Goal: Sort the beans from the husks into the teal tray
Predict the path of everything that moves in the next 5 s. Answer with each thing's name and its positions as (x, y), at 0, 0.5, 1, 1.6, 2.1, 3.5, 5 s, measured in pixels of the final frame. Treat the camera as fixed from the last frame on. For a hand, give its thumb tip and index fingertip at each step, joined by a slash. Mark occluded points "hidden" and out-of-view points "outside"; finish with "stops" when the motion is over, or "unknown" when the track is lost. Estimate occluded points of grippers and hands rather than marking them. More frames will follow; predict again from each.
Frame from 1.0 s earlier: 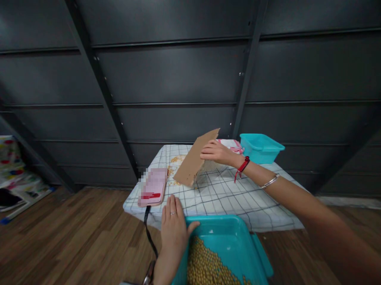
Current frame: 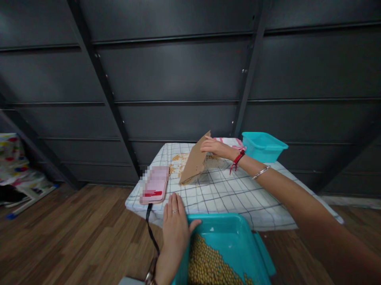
brown cardboard sheet: (196, 159) (197, 158) (199, 159) (200, 161) (214, 161) (224, 175) (231, 184)
right hand: (207, 149)/(200, 154) (207, 147)/(200, 153) (208, 150)/(203, 155) (210, 152)/(205, 157) (233, 154)/(220, 155) (240, 174)/(228, 175) (249, 182)/(234, 181)

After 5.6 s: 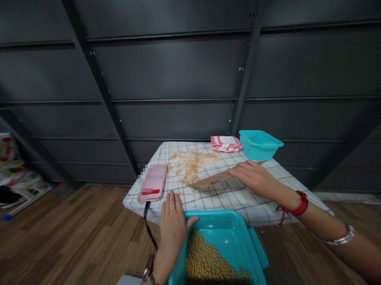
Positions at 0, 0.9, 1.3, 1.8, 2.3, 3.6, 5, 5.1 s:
brown cardboard sheet: (223, 176) (223, 180) (225, 183) (222, 183) (221, 180) (227, 191) (233, 183) (223, 179)
right hand: (242, 174)/(228, 174) (246, 178)/(229, 178) (244, 181)/(230, 180) (240, 180)/(226, 179) (240, 178)/(225, 176) (250, 188)/(231, 191) (257, 182)/(237, 181) (245, 179)/(226, 177)

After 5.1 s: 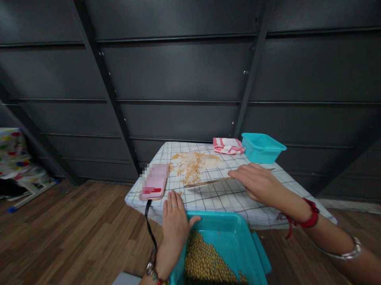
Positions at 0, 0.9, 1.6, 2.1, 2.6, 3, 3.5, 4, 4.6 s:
brown cardboard sheet: (226, 179) (217, 183) (219, 181) (220, 183) (220, 183) (221, 186) (218, 187) (221, 183) (219, 177)
right hand: (248, 180)/(229, 177) (231, 181)/(219, 182) (238, 177)/(223, 178) (239, 178)/(223, 180) (239, 179)/(224, 181) (241, 178)/(228, 181) (238, 178)/(227, 181) (243, 175)/(229, 178) (235, 173)/(222, 175)

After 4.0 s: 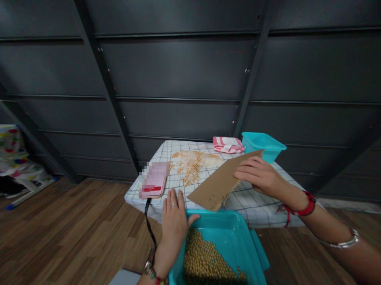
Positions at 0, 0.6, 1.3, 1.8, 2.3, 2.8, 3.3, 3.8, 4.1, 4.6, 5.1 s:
brown cardboard sheet: (223, 182) (221, 175) (225, 183) (230, 186) (242, 196) (236, 168) (232, 168) (223, 164) (222, 166) (228, 165) (233, 169)
left hand: (196, 213)/(179, 191) (197, 215)/(181, 192) (197, 214)/(180, 191) (197, 210)/(180, 190) (196, 209)/(180, 190) (199, 212)/(181, 190) (199, 213)/(181, 190) (200, 211)/(182, 189) (201, 212)/(183, 189) (204, 211)/(186, 190) (207, 210)/(188, 189)
right hand: (245, 173)/(231, 177) (237, 172)/(223, 174) (246, 179)/(230, 180) (253, 182)/(236, 184) (268, 186)/(249, 190) (253, 171)/(236, 166) (249, 172)/(233, 168) (241, 163)/(226, 160) (240, 164)/(227, 160) (246, 164)/(232, 159) (250, 166)/(239, 162)

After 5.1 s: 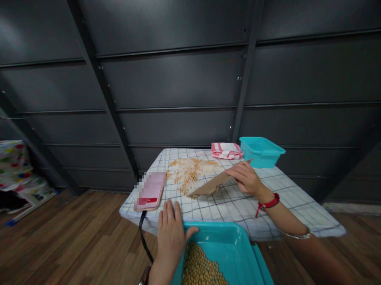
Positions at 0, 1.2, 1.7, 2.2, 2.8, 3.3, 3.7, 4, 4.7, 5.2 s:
brown cardboard sheet: (218, 180) (207, 181) (209, 187) (210, 185) (211, 191) (214, 193) (213, 192) (214, 195) (227, 192) (228, 197)
left hand: (196, 226)/(176, 202) (184, 224)/(167, 203) (185, 225)/(167, 203) stops
right hand: (237, 176)/(224, 173) (224, 177)/(208, 175) (229, 182)/(212, 181) (229, 182)/(213, 179) (233, 185)/(216, 184) (237, 186)/(220, 184) (238, 187)/(218, 185) (238, 188)/(221, 188) (248, 187)/(228, 182) (249, 193)/(227, 189)

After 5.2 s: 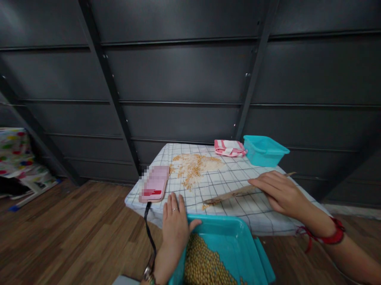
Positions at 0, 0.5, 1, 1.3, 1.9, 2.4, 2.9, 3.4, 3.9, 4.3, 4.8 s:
brown cardboard sheet: (246, 190) (247, 194) (250, 195) (246, 195) (246, 196) (251, 196) (254, 196) (240, 181) (253, 189) (245, 199) (247, 215)
right hand: (268, 187)/(247, 182) (273, 192)/(252, 188) (277, 194)/(255, 191) (271, 195)/(249, 190) (272, 197)/(250, 192) (279, 196)/(256, 191) (280, 196)/(256, 191) (257, 181)/(239, 177) (276, 188)/(253, 182) (269, 200)/(247, 197) (274, 215)/(253, 213)

